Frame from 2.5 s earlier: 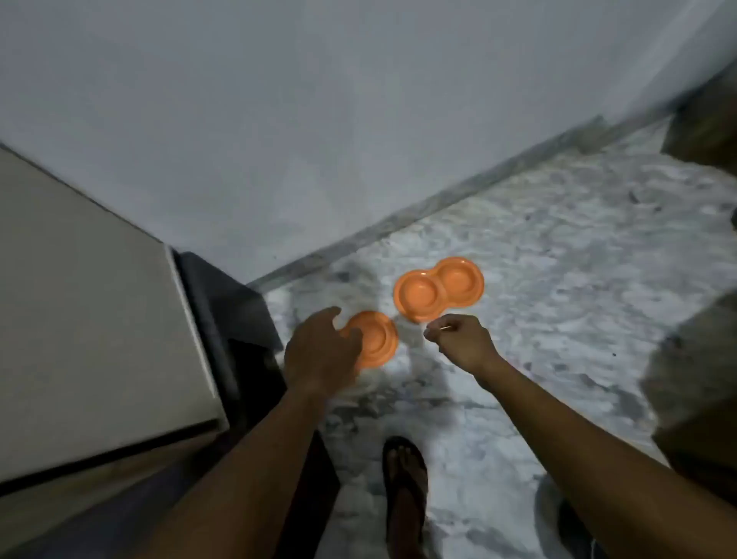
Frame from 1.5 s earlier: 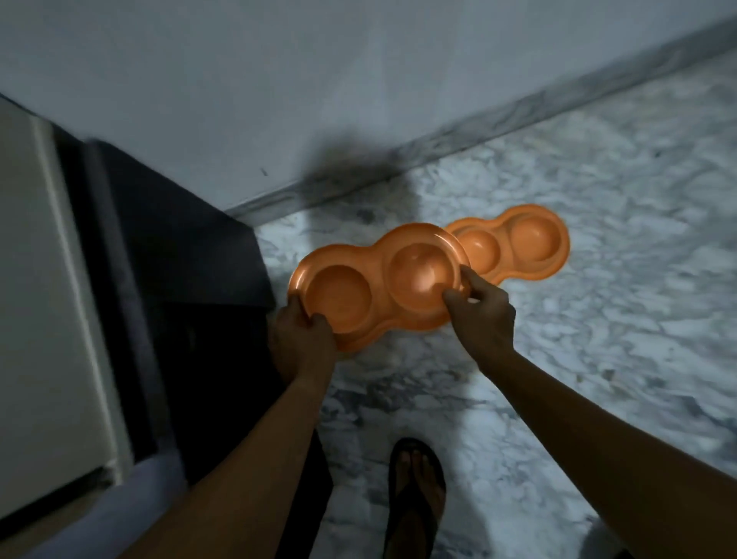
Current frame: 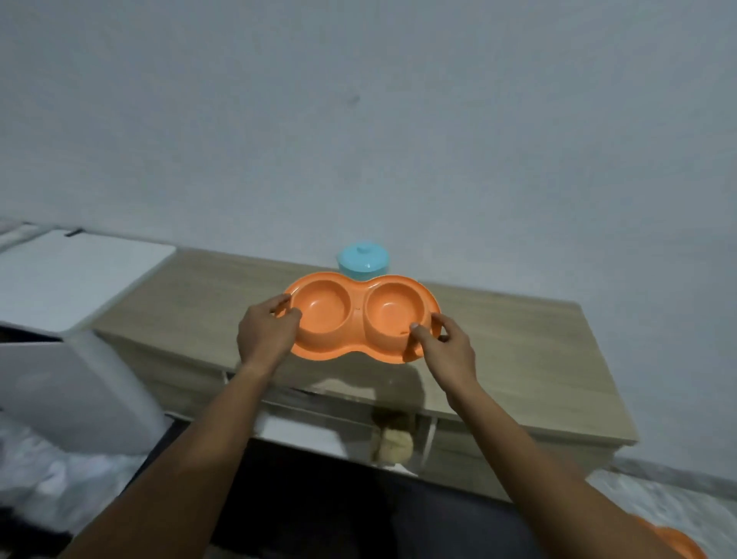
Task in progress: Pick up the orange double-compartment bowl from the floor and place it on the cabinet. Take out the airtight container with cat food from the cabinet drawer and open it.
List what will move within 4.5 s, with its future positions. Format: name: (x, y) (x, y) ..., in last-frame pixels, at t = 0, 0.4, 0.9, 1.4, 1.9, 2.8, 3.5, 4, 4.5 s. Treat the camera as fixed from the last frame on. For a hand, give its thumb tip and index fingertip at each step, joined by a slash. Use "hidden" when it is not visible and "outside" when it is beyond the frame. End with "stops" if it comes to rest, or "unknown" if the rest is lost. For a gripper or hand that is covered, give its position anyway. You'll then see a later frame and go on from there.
orange double pet bowl: (358, 317) (311, 328) stops
clear plastic cat food container: hidden hidden hidden hidden (284, 394) (243, 432) (224, 288) (243, 285) (241, 284)
clear container lid with blue seal: hidden hidden hidden hidden (286, 387) (247, 421) (228, 281) (245, 279) (243, 277)
left hand: (295, 311)/(291, 292) (263, 313)/(263, 304) (264, 313)/(264, 308) (245, 358)/(245, 351) (271, 415)/(258, 393) (221, 405)/(214, 420) (211, 278)/(210, 278) (232, 277)/(237, 275) (236, 270)/(241, 266)
right hand: (413, 321)/(430, 312) (344, 333)/(365, 332) (346, 332)/(367, 334) (301, 388)/(304, 382) (297, 418)/(316, 403) (272, 440)/(273, 431) (253, 281)/(254, 283) (268, 284)/(268, 281) (253, 278)/(266, 288)

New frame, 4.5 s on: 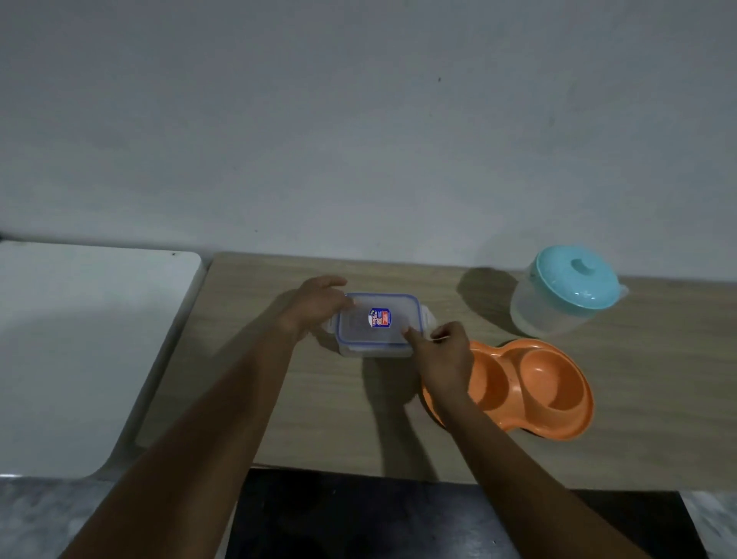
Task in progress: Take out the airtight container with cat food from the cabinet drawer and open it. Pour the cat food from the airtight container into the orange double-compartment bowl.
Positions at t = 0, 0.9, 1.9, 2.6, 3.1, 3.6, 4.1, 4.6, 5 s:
clear plastic cat food container: (379, 331) (375, 325) (374, 328) (381, 324) (534, 340) (582, 365) (576, 371) (569, 373) (566, 369)
clear container lid with blue seal: (379, 319) (377, 316) (364, 399) (362, 405) (349, 401) stops
left hand: (356, 305)/(347, 289) (384, 296)/(369, 297) (343, 459)/(359, 437) (377, 427)/(366, 392) (455, 384)/(443, 394) stops
right hand: (408, 325)/(431, 338) (374, 336)/(375, 345) (396, 389)/(391, 375) (418, 323)/(408, 314) (564, 341)/(572, 300) (592, 366)/(611, 315) (575, 372)/(596, 318) (562, 379)/(580, 322) (561, 378)/(580, 321)

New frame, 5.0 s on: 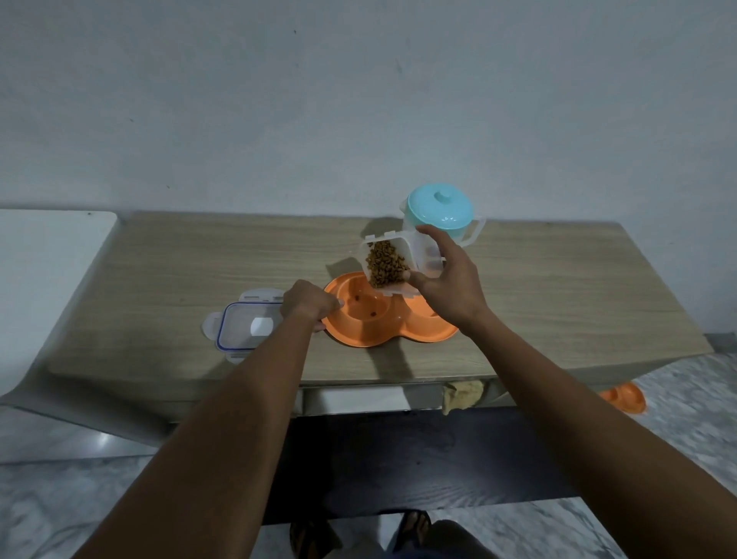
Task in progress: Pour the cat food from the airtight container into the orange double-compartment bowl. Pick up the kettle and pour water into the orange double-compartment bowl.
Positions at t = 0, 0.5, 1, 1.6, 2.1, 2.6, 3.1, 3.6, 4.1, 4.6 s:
clear plastic cat food container: (401, 262) (403, 264) (408, 258) (340, 236) stops
clear pitcher with turquoise lid: (439, 218) (439, 218) (439, 218) (439, 218) (439, 218) (439, 218) (442, 223) (474, 233) (492, 253) (501, 266)
left hand: (344, 302)/(331, 307) (345, 302)/(331, 307) (346, 303)/(330, 308) (343, 298)/(340, 309) (342, 300)/(332, 300) (405, 319)/(360, 269) (395, 328)/(365, 270) stops
right hand: (405, 274)/(418, 228) (410, 272)/(423, 227) (422, 263)/(442, 228) (360, 230)/(369, 219) (363, 238)/(367, 242) (473, 205)/(473, 205) (460, 204)/(461, 223) (491, 204)/(501, 235) (489, 225)/(539, 233) (481, 245)/(531, 248)

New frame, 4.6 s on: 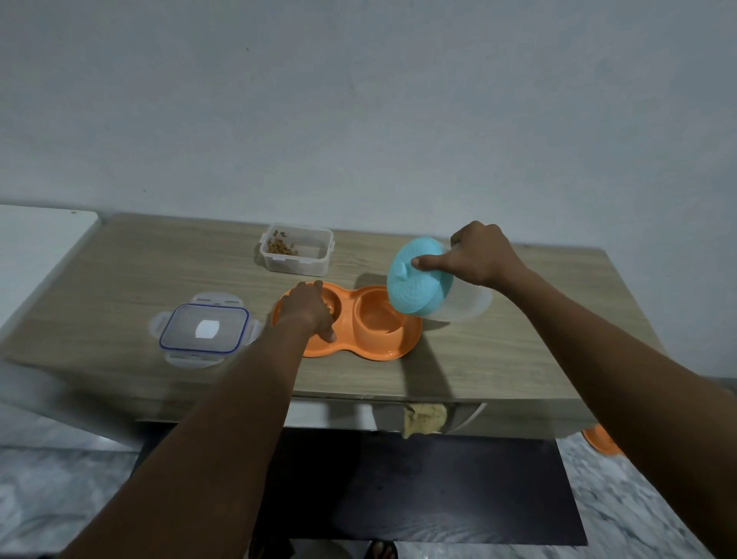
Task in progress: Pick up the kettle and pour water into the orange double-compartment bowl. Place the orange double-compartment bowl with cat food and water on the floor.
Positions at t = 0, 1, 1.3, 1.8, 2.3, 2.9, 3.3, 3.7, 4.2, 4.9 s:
clear pitcher with turquoise lid: (435, 282) (440, 282) (441, 281) (443, 281) (444, 280) (443, 268) (404, 237) (394, 235) stops
left hand: (332, 341)/(315, 281) (332, 341)/(315, 280) (333, 341)/(315, 280) (333, 341)/(314, 280) (334, 341)/(315, 281) (334, 340)/(316, 280) (335, 341)/(315, 281) (333, 339)/(315, 279) (335, 339)/(315, 279) (296, 312)/(288, 310)
right hand: (414, 260)/(464, 265) (415, 261)/(463, 266) (416, 261)/(465, 264) (417, 261)/(465, 264) (419, 258)/(466, 264) (447, 235)/(478, 258) (419, 211)/(452, 239) (412, 213)/(428, 239) (416, 293)/(424, 302) (405, 315)/(408, 319)

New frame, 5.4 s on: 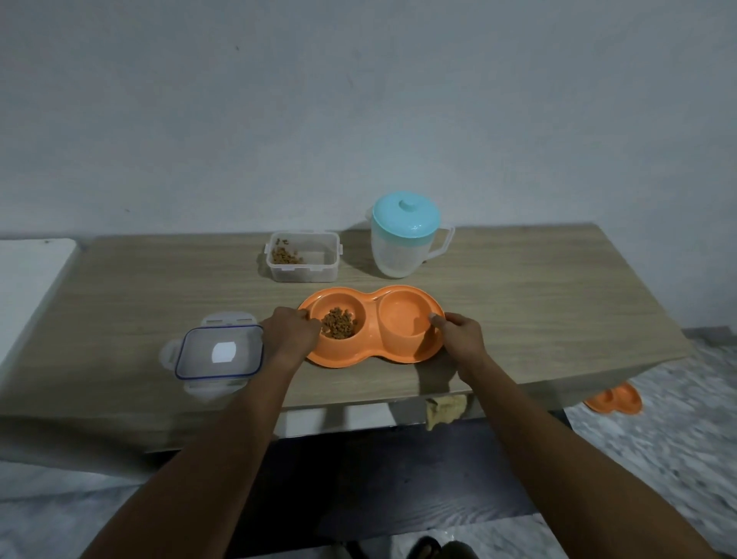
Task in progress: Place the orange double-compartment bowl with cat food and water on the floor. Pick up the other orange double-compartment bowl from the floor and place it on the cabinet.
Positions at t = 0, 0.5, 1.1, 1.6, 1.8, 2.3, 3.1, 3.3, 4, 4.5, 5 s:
orange double pet bowl: (372, 326) (439, 312) (660, 316) outside outside outside (562, 389) (541, 394) (534, 396) stops
orange double pet bowl: (614, 400) (614, 400) (614, 400) (614, 400) (614, 400) (614, 400) (614, 400) (614, 400) (614, 400) (613, 395) (725, 341)
left hand: (318, 320)/(316, 323) (395, 305)/(382, 295) (659, 323)/(627, 309) outside outside outside/(725, 295) (556, 388)/(552, 386) (534, 394)/(531, 389) (594, 387)/(578, 381) (600, 396)/(583, 388) (715, 336)/(698, 336)
right hand: (433, 314)/(435, 316) (521, 309)/(519, 308) outside outside outside outside (601, 381)/(596, 381) (577, 389)/(574, 388) (612, 384)/(615, 383) (643, 400)/(643, 404) outside

